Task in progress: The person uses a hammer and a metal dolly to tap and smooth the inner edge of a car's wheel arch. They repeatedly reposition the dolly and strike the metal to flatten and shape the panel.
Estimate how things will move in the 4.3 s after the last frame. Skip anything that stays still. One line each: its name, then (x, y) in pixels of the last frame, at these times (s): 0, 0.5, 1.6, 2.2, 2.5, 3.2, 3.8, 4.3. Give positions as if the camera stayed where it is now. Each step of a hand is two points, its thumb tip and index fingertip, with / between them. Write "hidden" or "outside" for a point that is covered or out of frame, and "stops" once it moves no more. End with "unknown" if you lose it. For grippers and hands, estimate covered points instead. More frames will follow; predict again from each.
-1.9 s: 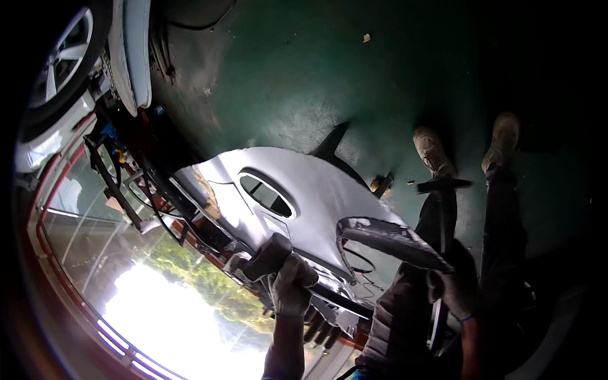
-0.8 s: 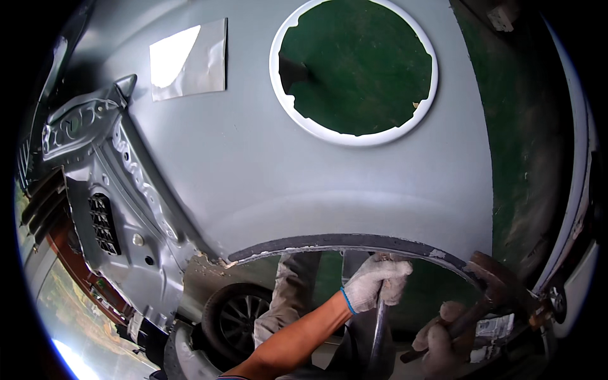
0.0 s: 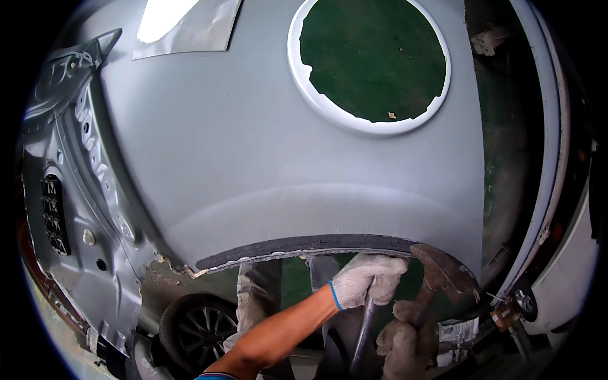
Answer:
small sledgehammer with steel handle: (369, 308) (366, 303) (365, 291) (363, 291) (370, 290) (380, 287) (377, 289) (385, 290)
cross-peen body hammer: (425, 299) (414, 296) (429, 294) (434, 292) (431, 291) (443, 291) (425, 290) (438, 291)
left hand: (401, 264)/(382, 277) (397, 260)/(388, 274) (399, 255)/(385, 266) (399, 255)/(391, 269) (406, 252)/(394, 266) (414, 250)/(407, 261) (412, 245)/(401, 258) (423, 248)/(401, 262)
right hand: (398, 323)/(396, 304) (385, 319)/(384, 302) (402, 322)/(398, 305) (406, 318)/(401, 300) (402, 314)/(392, 302) (410, 312)/(401, 300) (403, 316)/(399, 300) (417, 315)/(407, 300)

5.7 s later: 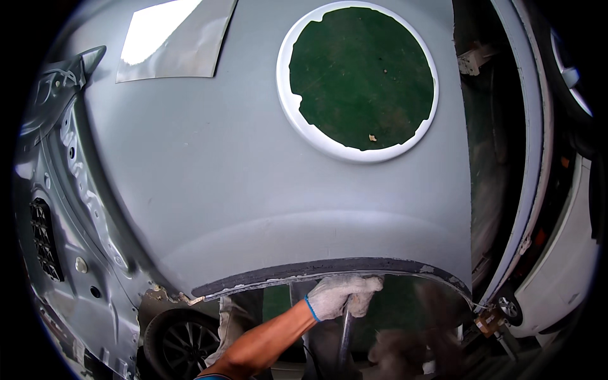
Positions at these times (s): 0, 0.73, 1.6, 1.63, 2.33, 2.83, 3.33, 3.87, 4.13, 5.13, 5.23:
small sledgehammer with steel handle: (347, 315) (350, 313) (364, 315) (363, 315) (362, 315) (363, 314) (359, 312) (380, 338) (422, 327) (435, 319) (438, 317)
cross-peen body hammer: (425, 328) (385, 306) (406, 305) (408, 305) (419, 319) (446, 324) (472, 319) (452, 247) (438, 252) (440, 247) (447, 217)
left hand: (376, 282)/(359, 295) (375, 273)/(364, 286) (393, 282)/(384, 292) (394, 282)/(383, 292) (396, 285)/(378, 293) (399, 284)/(380, 293) (372, 274)/(369, 284) (374, 314)/(374, 321) (409, 307)/(407, 306) (421, 294)/(418, 295) (422, 293)/(424, 296)
right hand: (377, 339)/(373, 328) (371, 334)/(368, 325) (384, 338)/(386, 314) (386, 339)/(387, 317) (393, 333)/(387, 315) (412, 341)/(402, 321) (446, 346)/(442, 326) (465, 278)/(459, 233) (462, 276)/(445, 235) (459, 270)/(447, 223) (464, 257)/(452, 208)

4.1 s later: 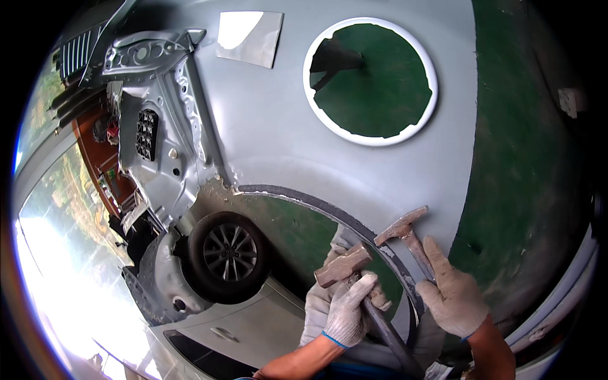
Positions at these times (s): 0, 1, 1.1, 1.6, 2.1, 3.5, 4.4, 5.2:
small sledgehammer with steel handle: (366, 302) (375, 302) (376, 300) (382, 298) (368, 286) (367, 283) (384, 301) (386, 304)
cross-peen body hammer: (416, 251) (417, 246) (440, 226) (419, 244) (406, 228) (419, 219) (449, 228) (423, 257)
left hand: (367, 277)/(368, 278) (378, 273)/(378, 273) (378, 271)/(379, 276) (380, 270)/(382, 274) (365, 256)/(372, 257) (365, 255)/(369, 258) (386, 278)/(386, 282) (390, 282)/(389, 283)
right hand: (423, 288)/(432, 241) (424, 280)/(434, 230) (434, 271)/(450, 221) (431, 280)/(444, 227) (415, 275)/(421, 221) (416, 270)/(430, 215) (442, 284)/(457, 225) (433, 301)/(446, 247)

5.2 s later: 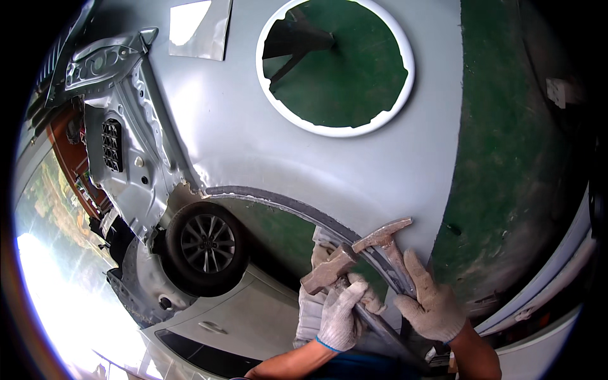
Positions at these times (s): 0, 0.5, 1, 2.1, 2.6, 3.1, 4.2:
small sledgehammer with steel handle: (358, 305) (346, 301) (325, 265) (328, 277) (327, 271) (328, 268) (333, 266)
cross-peen body hammer: (394, 258) (466, 256) (429, 339) (366, 301) (357, 294) stops
left hand: (361, 284)/(360, 284) (354, 282)/(354, 284) (355, 251)/(350, 254) (366, 270)/(366, 272) (362, 267)/(360, 269) (364, 264)/(363, 270) (362, 261)/(355, 268)
right hand: (405, 300)/(418, 250) (460, 314)/(453, 248) (392, 337)/(406, 311) (346, 307)/(345, 294) (336, 296)/(341, 286) (335, 302)/(337, 293) (339, 302)/(332, 293)

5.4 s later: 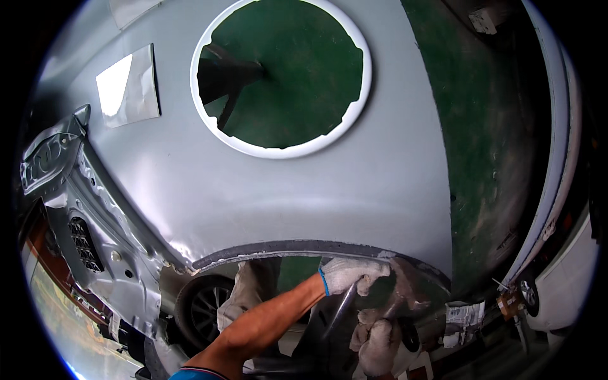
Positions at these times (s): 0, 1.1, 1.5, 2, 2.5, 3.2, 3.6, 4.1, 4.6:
small sledgehammer with steel handle: (351, 290) (350, 288) (363, 291) (364, 295) (371, 297) (372, 295) (372, 294) (376, 289) (354, 285)
cross-peen body hammer: (397, 300) (419, 304) (419, 309) (435, 319) (425, 317) (449, 339) (423, 311) (416, 308) (425, 304)
left hand: (387, 267)/(371, 280) (383, 261)/(377, 273) (395, 275)/(391, 277) (400, 280)/(399, 282) (411, 280)/(402, 287) (407, 277)/(402, 281) (407, 272)/(396, 282) (401, 267)/(398, 273) (373, 258)/(371, 263)
right hand: (377, 324)/(364, 317) (401, 326)/(376, 322) (398, 333)/(392, 312) (412, 339)/(399, 323) (403, 335)/(393, 327) (411, 349)/(405, 330) (402, 332)/(393, 324) (406, 333)/(397, 324) (400, 327)/(410, 301)

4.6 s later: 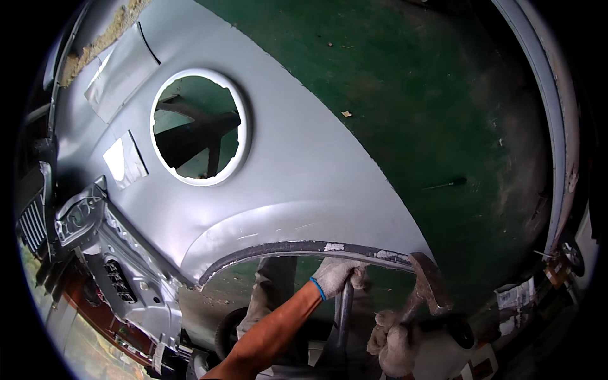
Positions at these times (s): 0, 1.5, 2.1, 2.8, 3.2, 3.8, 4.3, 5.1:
small sledgehammer with steel handle: (347, 290) (425, 277) (428, 278) (427, 277) (426, 274) (413, 283) (408, 286) (426, 284)
cross-peen body hammer: (415, 299) (453, 217) (470, 212) (480, 201) (460, 213) (445, 220) (456, 221) (476, 222)
left hand: (362, 261)/(361, 266) (425, 231)/(430, 230) (431, 233)/(436, 230) (431, 230)/(435, 228) (411, 230)/(421, 226) (402, 244)/(408, 254) (400, 256)/(404, 262) (423, 247)/(424, 252)
right hand: (387, 327)/(398, 298) (455, 243)/(453, 199) (474, 236)/(471, 184) (476, 231)/(472, 179) (459, 237)/(454, 190) (454, 241)/(443, 198) (460, 242)/(441, 194) (478, 248)/(466, 198)

